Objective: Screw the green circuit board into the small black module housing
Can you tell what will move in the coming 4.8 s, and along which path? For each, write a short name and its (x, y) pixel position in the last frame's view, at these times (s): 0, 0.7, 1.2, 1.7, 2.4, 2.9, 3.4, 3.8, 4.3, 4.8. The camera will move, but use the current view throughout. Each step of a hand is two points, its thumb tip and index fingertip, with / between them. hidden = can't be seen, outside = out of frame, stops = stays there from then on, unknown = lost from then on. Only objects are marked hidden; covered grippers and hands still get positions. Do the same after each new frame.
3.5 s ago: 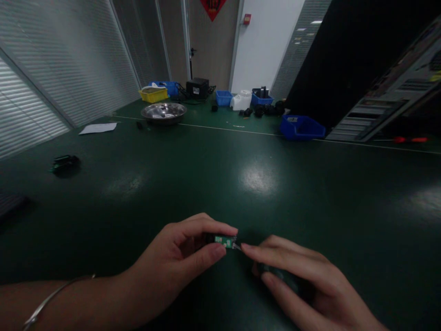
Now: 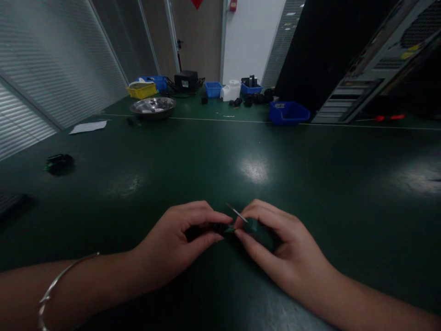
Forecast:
small black module housing: (218, 227) (177, 167) (145, 159) (116, 152) (205, 203) (209, 209) (210, 212) (206, 212) stops
small green circuit board: (229, 229) hidden hidden hidden (207, 203) (210, 208) (210, 210) stops
green-handled screwdriver: (255, 226) (260, 230) (255, 242) (254, 235) (247, 224) (250, 232) (254, 233) (250, 234) stops
left hand: (220, 235)/(235, 225) (173, 169)/(177, 162) unknown
right hand: (240, 232)/(236, 237) (241, 238)/(236, 235) (241, 253)/(232, 247) (238, 248)/(231, 238) (244, 235)/(227, 214) (246, 240)/(225, 218) (244, 237)/(223, 214) (243, 240)/(224, 218) (245, 242)/(225, 220) (245, 243)/(221, 222)

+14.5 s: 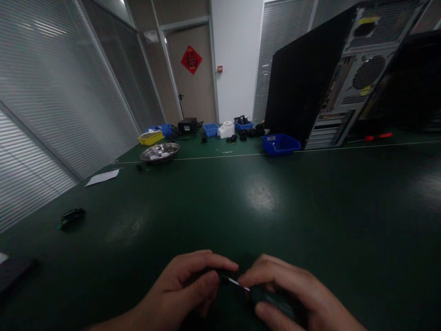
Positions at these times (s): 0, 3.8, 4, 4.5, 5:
small black module housing: (219, 276) (217, 287) (217, 274) (217, 246) (231, 272)
small green circuit board: hidden hidden hidden (218, 298) (247, 290)
green-handled screwdriver: (265, 297) hidden (274, 261) (248, 324) (278, 289)
left hand: (220, 273)/(237, 270) (228, 317)/(258, 293) (218, 301)/(250, 287) (217, 251)/(226, 231) (225, 268)/(228, 263)

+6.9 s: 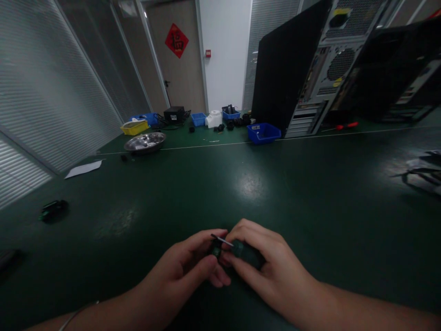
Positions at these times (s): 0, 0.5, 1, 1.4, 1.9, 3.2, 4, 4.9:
small black module housing: (216, 248) (216, 256) (216, 252) (148, 181) (118, 174) (193, 240) (194, 244) (194, 246)
small green circuit board: (216, 251) hidden hidden hidden hidden (195, 239) (194, 243) (194, 245)
green-handled screwdriver: (245, 251) (243, 254) (242, 260) (243, 262) (243, 260) (230, 250) (230, 253) (230, 254)
left hand: (222, 257)/(232, 236) (227, 278)/(227, 247) (223, 269)/(231, 250) (149, 185)/(154, 180) (126, 179)/(129, 172) (196, 248)/(208, 236) (198, 252)/(209, 241) (199, 254)/(211, 245)
right hand: (231, 258)/(224, 259) (226, 261)/(227, 266) (229, 265)/(226, 267) (229, 271)/(225, 272) (227, 271)/(224, 268) (225, 256)/(209, 242) (226, 262)/(207, 244) (227, 260)/(206, 244)

